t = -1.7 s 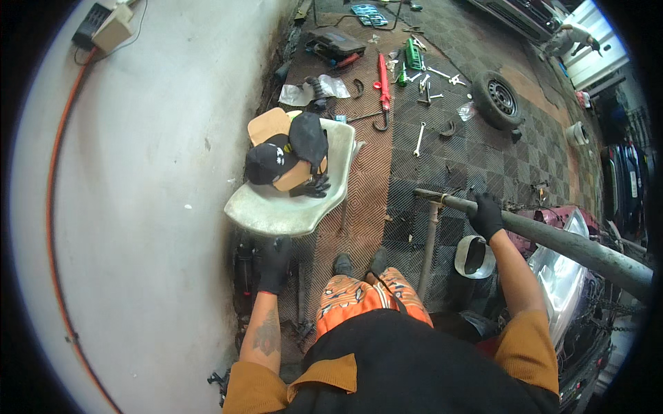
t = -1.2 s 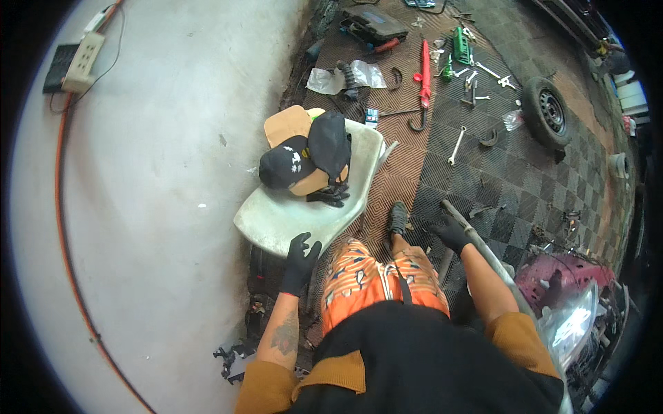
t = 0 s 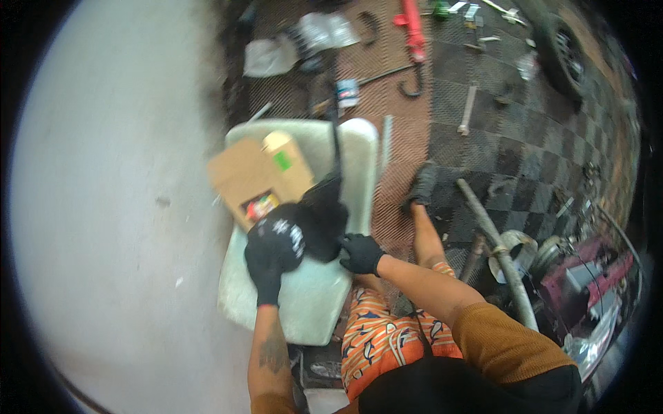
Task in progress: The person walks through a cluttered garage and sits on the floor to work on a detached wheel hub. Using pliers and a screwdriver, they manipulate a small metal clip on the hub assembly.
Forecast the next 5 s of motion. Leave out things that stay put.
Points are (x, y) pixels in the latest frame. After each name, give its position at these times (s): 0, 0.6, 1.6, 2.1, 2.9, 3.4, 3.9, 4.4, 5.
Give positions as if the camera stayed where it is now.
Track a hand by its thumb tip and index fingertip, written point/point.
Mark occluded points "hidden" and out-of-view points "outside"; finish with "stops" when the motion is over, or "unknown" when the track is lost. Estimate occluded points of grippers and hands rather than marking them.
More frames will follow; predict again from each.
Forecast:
black cap with white print: (278, 238) (339, 276) hidden hidden hidden hidden hidden hidden hidden
small black bag with strap: (324, 215) (404, 254) hidden hidden hidden hidden hidden hidden hidden
left hand: (281, 247)/(270, 233) (395, 187)/(385, 189) outside/(447, 5) (468, 11)/(450, 18) (576, 66)/(568, 67) (602, 85)/(596, 87) (585, 71)/(581, 79) (538, 74)/(530, 65) (537, 65)/(530, 61)
right hand: (344, 259)/(342, 240) (491, 285)/(488, 277) (610, 187)/(603, 184) (547, 264)/(540, 259) (619, 199)/(613, 196) (622, 192)/(616, 192) (596, 132)/(585, 131) (560, 99)/(551, 91) (564, 99)/(556, 89)

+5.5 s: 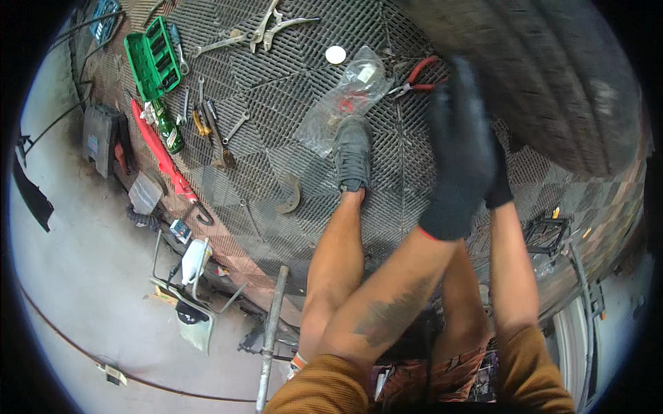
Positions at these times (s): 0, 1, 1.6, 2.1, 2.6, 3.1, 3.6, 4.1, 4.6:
tire on black steel rim: (534, 72) (491, 102) (445, 12) (445, 12) (445, 12) hidden hidden hidden hidden
red-handled snap ring pliers: (413, 82) (439, 204) (523, 307) hidden hidden hidden hidden hidden hidden
left hand: (440, 110)/(428, 79) (373, 119)/(352, 103) (259, 261)/(256, 240) unknown
right hand: (480, 136)/(473, 124) (437, 208)/(440, 205) (511, 287)/(501, 283) unknown

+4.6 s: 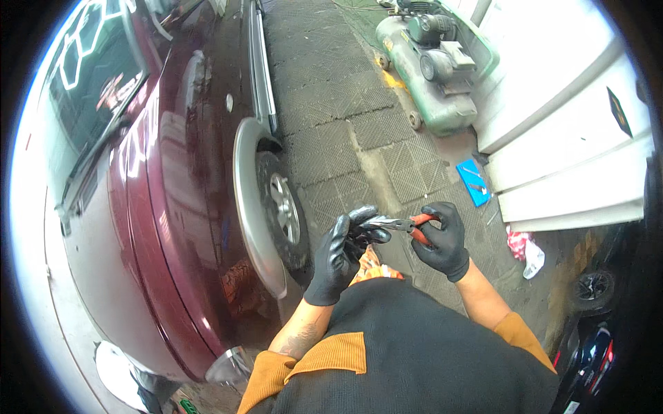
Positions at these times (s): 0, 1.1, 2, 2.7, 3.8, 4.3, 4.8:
red-handled snap ring pliers: (406, 225) outside outside outside outside outside outside
left hand: (343, 220)/(372, 213) outside outside outside outside outside outside
right hand: (416, 240)/(422, 230) outside outside outside outside outside outside

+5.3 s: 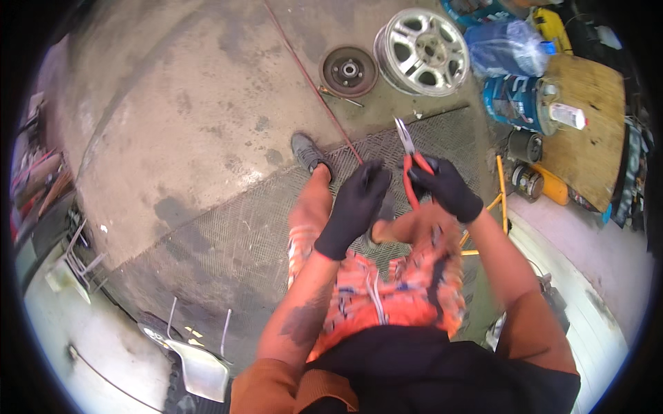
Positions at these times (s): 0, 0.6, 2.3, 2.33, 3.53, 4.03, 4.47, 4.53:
red-handled snap ring pliers: (411, 157) (355, 80) (336, 74) (336, 74) (342, 70) (330, 65) (306, 77) (308, 79)
black and orange screwdriver: (338, 95) (338, 95) hidden hidden (346, 117) (366, 104) (362, 75) (369, 74)
left hand: (382, 180)/(380, 167) (353, 87)/(355, 87) (336, 65)/(340, 68) (335, 64)/(339, 67) (344, 62)/(345, 59) (334, 54)/(337, 51) (310, 67)/(310, 75) (316, 67)/(314, 74)
right hand: (411, 170)/(406, 174) (357, 85)/(357, 93) (351, 107)/(348, 103) (349, 111)/(346, 108) (348, 99)/(342, 94) (355, 104)/(351, 98) (349, 81)/(346, 75) (354, 76)/(350, 69)

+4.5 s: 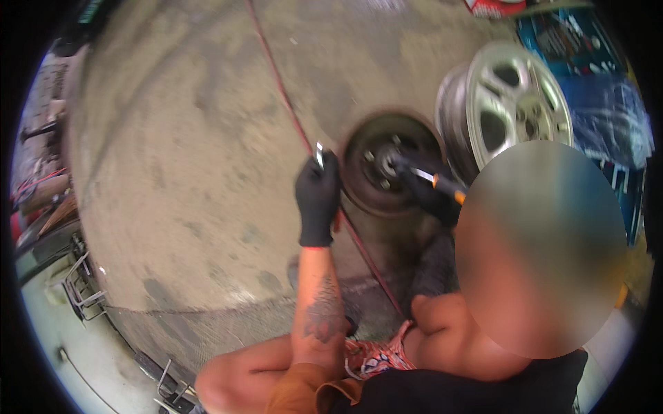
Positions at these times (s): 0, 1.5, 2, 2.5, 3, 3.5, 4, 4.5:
red-handled snap ring pliers: (324, 176) (336, 158) stops
black and orange screwdriver: (439, 183) (451, 132) (455, 149) (434, 196) (438, 189) (452, 159) (449, 153) (451, 160)
right hand: (407, 177)/(402, 163) (400, 151)/(401, 145) (404, 156)/(403, 149) (398, 168)/(401, 162) (398, 165)/(398, 159) (398, 159)/(397, 151) stops

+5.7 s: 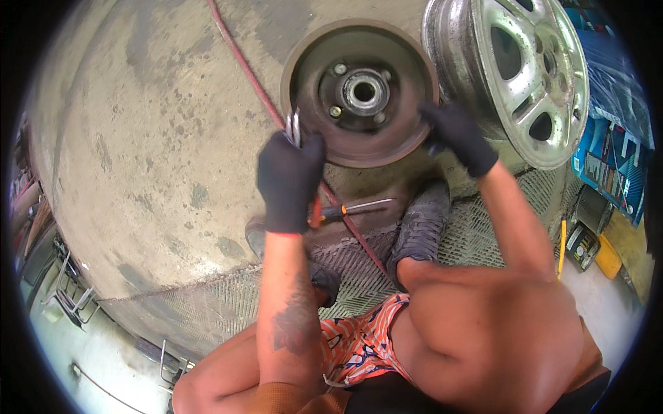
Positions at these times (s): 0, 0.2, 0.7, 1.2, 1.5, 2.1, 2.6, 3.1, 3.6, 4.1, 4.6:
red-handled snap ring pliers: (298, 150) (351, 183) (376, 148) (333, 76) (315, 86) (349, 100) (357, 117) (350, 124) (354, 138) (352, 139) (365, 132)
rusty brake drum hub: (360, 93) (338, 84) (333, 83) stops
left hand: (313, 130)/(303, 146) (358, 144)/(361, 163) (389, 124)/(392, 140) (244, 69)/(275, 47) (270, 38)/(293, 41) (279, 79)/(290, 89) (284, 122)/(286, 127) (276, 151)/(270, 142) (294, 144)/(289, 137) (265, 124)/(281, 138) (307, 99)/(319, 78)
right hand: (416, 106)/(413, 118) (388, 40)/(398, 33) (410, 155)/(388, 96) (351, 92)/(337, 56) (339, 81)/(315, 44) (346, 99)/(312, 38) (341, 101)/(313, 43) (343, 99)/(313, 47) (343, 111)/(303, 70) (342, 108)/(306, 63) (334, 116)/(297, 67)

